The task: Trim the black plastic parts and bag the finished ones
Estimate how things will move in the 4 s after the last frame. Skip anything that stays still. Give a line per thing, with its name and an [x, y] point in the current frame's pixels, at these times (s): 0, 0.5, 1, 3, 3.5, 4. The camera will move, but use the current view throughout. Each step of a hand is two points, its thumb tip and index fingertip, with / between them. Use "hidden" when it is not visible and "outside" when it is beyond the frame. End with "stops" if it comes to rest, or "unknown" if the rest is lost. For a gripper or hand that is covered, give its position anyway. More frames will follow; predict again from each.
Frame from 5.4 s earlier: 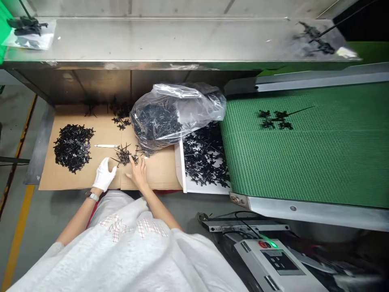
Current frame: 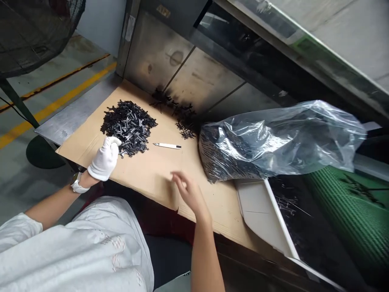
utility knife with a pale handle: [167, 145] [167, 149] [176, 153] [188, 152] [188, 153] [198, 150]
left hand: [114, 145]/[118, 143] [133, 152]/[128, 148] [141, 147]/[131, 146] unknown
right hand: [172, 175]/[168, 174] [163, 147]/[161, 144] [168, 148]/[163, 146] [173, 161]/[172, 148] [173, 161]/[172, 148] [181, 153]/[175, 154]

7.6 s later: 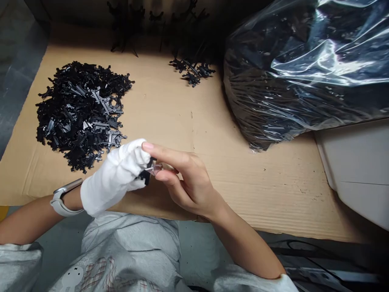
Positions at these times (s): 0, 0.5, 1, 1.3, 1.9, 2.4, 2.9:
utility knife with a pale handle: [160, 169] [180, 154] [184, 148] [184, 138] [214, 126] [179, 158] [174, 153]
small black plastic part: hidden hidden [155, 160] [170, 152] [184, 142] [184, 142] hidden
small black plastic part: hidden hidden hidden hidden hidden [140, 151] [147, 147]
right hand: [154, 174]/[132, 147] [157, 171]/[145, 137] [155, 147]/[162, 156] [172, 143]/[177, 150] [188, 127]/[187, 131] [148, 156]/[150, 155] [167, 158]/[154, 131]

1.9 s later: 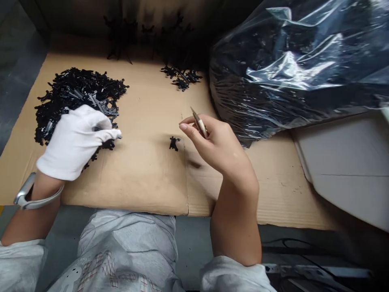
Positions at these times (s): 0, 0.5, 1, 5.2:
utility knife with a pale handle: [201, 126] [169, 153] [164, 148] [151, 153]
left hand: [118, 131]/[112, 133] [137, 131]/[140, 139] [151, 131]/[138, 149] [138, 144]/[135, 163]
right hand: [178, 127]/[178, 131] [141, 151]/[143, 151] [157, 151]/[147, 129] [145, 154]/[132, 130]

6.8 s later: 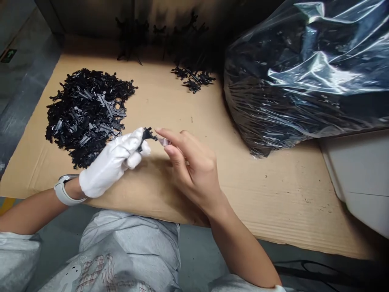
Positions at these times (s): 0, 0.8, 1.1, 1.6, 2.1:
utility knife with a pale handle: [167, 144] [186, 146] [189, 139] [121, 110] [143, 104]
small black plastic part: [146, 137] [152, 145] [175, 147] [175, 149] [175, 151]
left hand: [144, 134]/[146, 152] [152, 145]/[145, 166] [124, 120]/[134, 122] [67, 92]/[76, 93] [77, 92]/[82, 93]
right hand: [168, 147]/[151, 133] [163, 143]/[164, 156] [178, 142]/[188, 153] [115, 114]/[109, 104] [129, 107]/[131, 105]

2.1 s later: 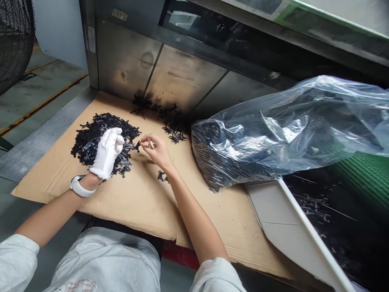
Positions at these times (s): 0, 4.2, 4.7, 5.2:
utility knife with a pale handle: [150, 144] [160, 175] [160, 175] [169, 174]
right hand: [142, 144]/[142, 143] [156, 177]/[152, 161] [157, 178]/[152, 162] [164, 176]/[158, 159]

